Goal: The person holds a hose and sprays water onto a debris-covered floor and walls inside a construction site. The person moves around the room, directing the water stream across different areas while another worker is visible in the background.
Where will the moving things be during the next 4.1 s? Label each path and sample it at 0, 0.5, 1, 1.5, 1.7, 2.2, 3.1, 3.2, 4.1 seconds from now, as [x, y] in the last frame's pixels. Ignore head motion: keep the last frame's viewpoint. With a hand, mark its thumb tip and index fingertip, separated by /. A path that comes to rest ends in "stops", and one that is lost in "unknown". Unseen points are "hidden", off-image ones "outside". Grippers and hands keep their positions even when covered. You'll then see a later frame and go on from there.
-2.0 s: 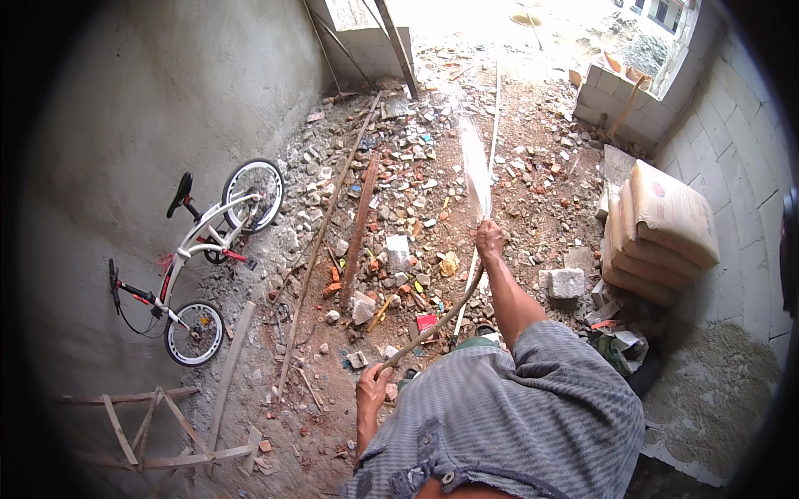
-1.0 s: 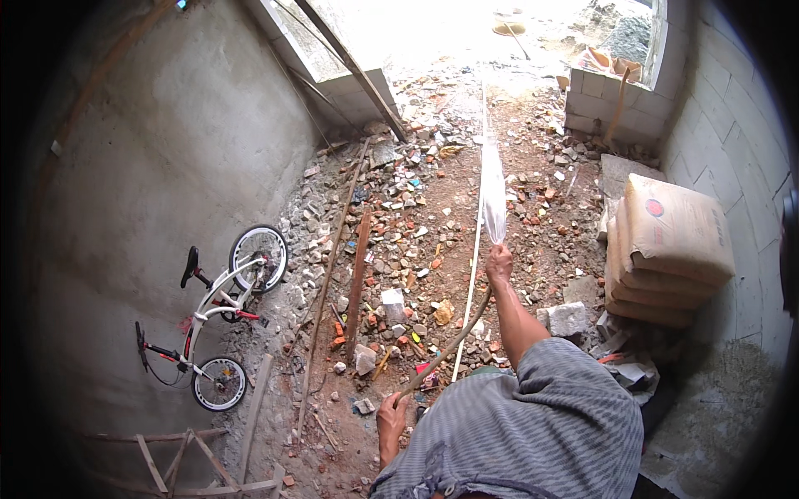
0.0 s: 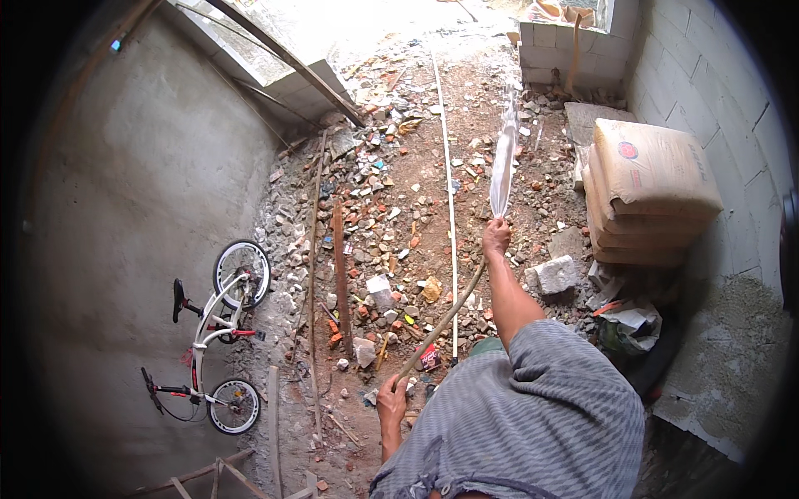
yellowish water hose: [449, 316] [435, 367] [425, 425] [425, 448] [431, 461] [434, 487] [455, 492] stops
left hand: [406, 381]/[400, 378] [382, 404]/[380, 399] [359, 435]/[363, 431] [360, 446]/[362, 440] [370, 457]/[372, 450] [382, 487]/[384, 479] [404, 488]/[406, 478] [409, 486]/[411, 475] [403, 489]/[405, 480]
right hand: [500, 218]/[491, 225] [506, 282]/[499, 288] [510, 380]/[507, 383] [505, 415]/[501, 416] [514, 436]/[509, 436] [514, 466]/[506, 463] [521, 492]/[515, 485] stops

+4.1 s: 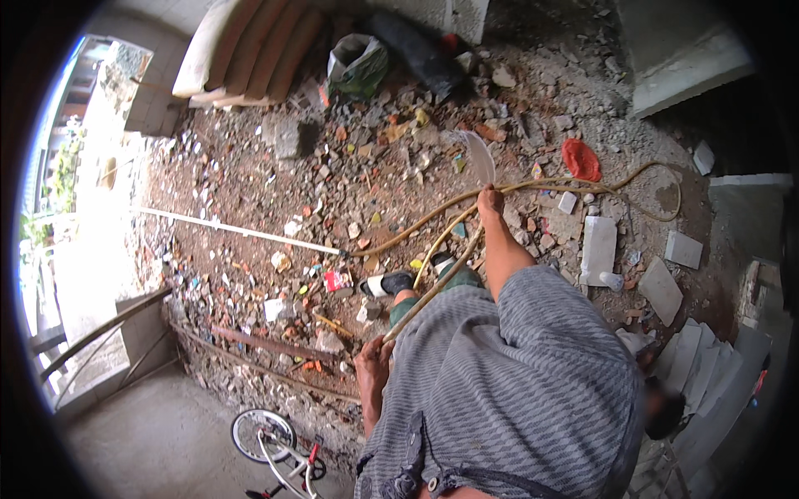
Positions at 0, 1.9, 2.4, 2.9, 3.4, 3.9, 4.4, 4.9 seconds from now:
yellowish water hose: [447, 274] [510, 157] [542, 48] [561, 3] outside outside outside outside
left hand: [391, 345]/[384, 339] [435, 171]/[427, 171] [480, 38]/[475, 46] outside outside outside outside outside
right hand: [489, 187]/[485, 193] [563, 110]/[557, 119] [566, 19]/[563, 29] outside outside outside outside outside

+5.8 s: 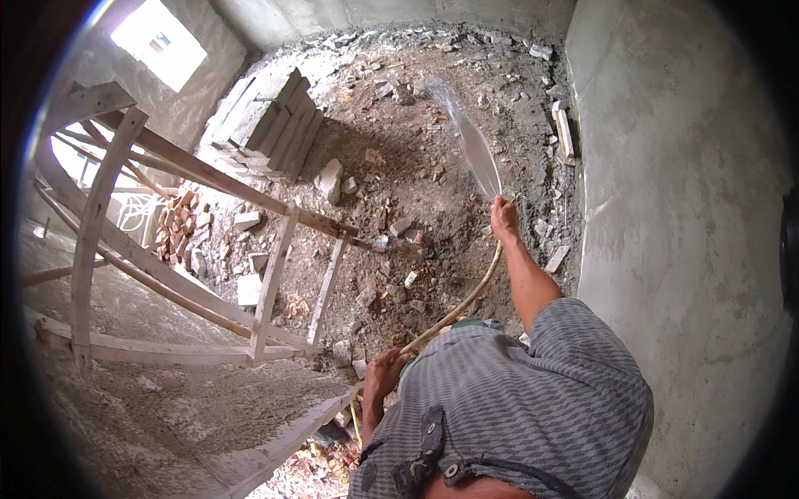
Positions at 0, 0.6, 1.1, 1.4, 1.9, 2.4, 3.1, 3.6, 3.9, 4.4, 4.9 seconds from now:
yellowish water hose: [467, 303] [480, 311] [477, 336] [471, 338] [468, 320] [460, 292] [454, 283] [451, 278] [454, 278] [464, 280] [478, 285]
right hand: [498, 199]/[494, 209] [520, 219]/[523, 222] [512, 271]/[516, 259] [500, 257]/[503, 254] [487, 226]/[496, 226] [460, 183]/[465, 182] [445, 161]/[446, 176] [442, 160]/[446, 165] [456, 154]/[454, 169] [485, 161]/[480, 176] [513, 183]/[510, 188]

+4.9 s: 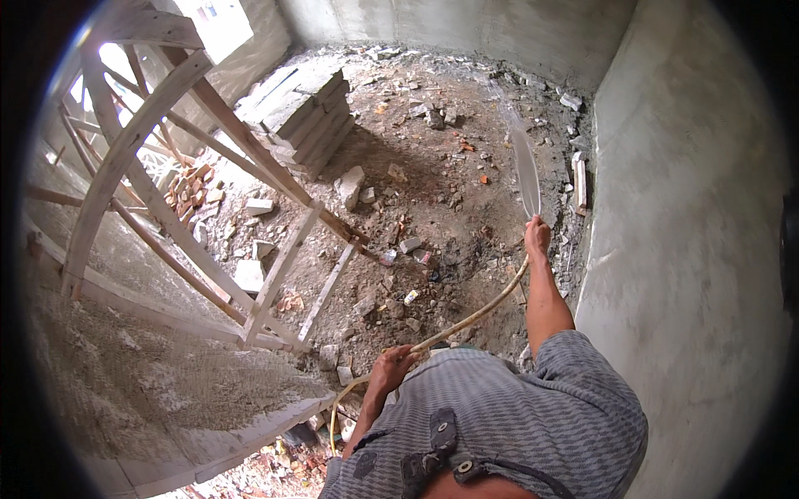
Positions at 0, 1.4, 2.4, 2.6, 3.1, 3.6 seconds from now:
yellowish water hose: [487, 308] [479, 346] [465, 392] [451, 410] [436, 364] [483, 349]
left hand: [416, 358]/[409, 349] [400, 365]/[397, 357] [393, 385]/[393, 376] [387, 395]/[387, 385] [365, 403]/[360, 395] [465, 419]/[454, 416]
right hand: [533, 219]/[529, 224] [547, 279]/[545, 289] [535, 357]/[529, 365] [524, 389]/[514, 394] [464, 279]/[461, 292] [429, 282]/[437, 292]

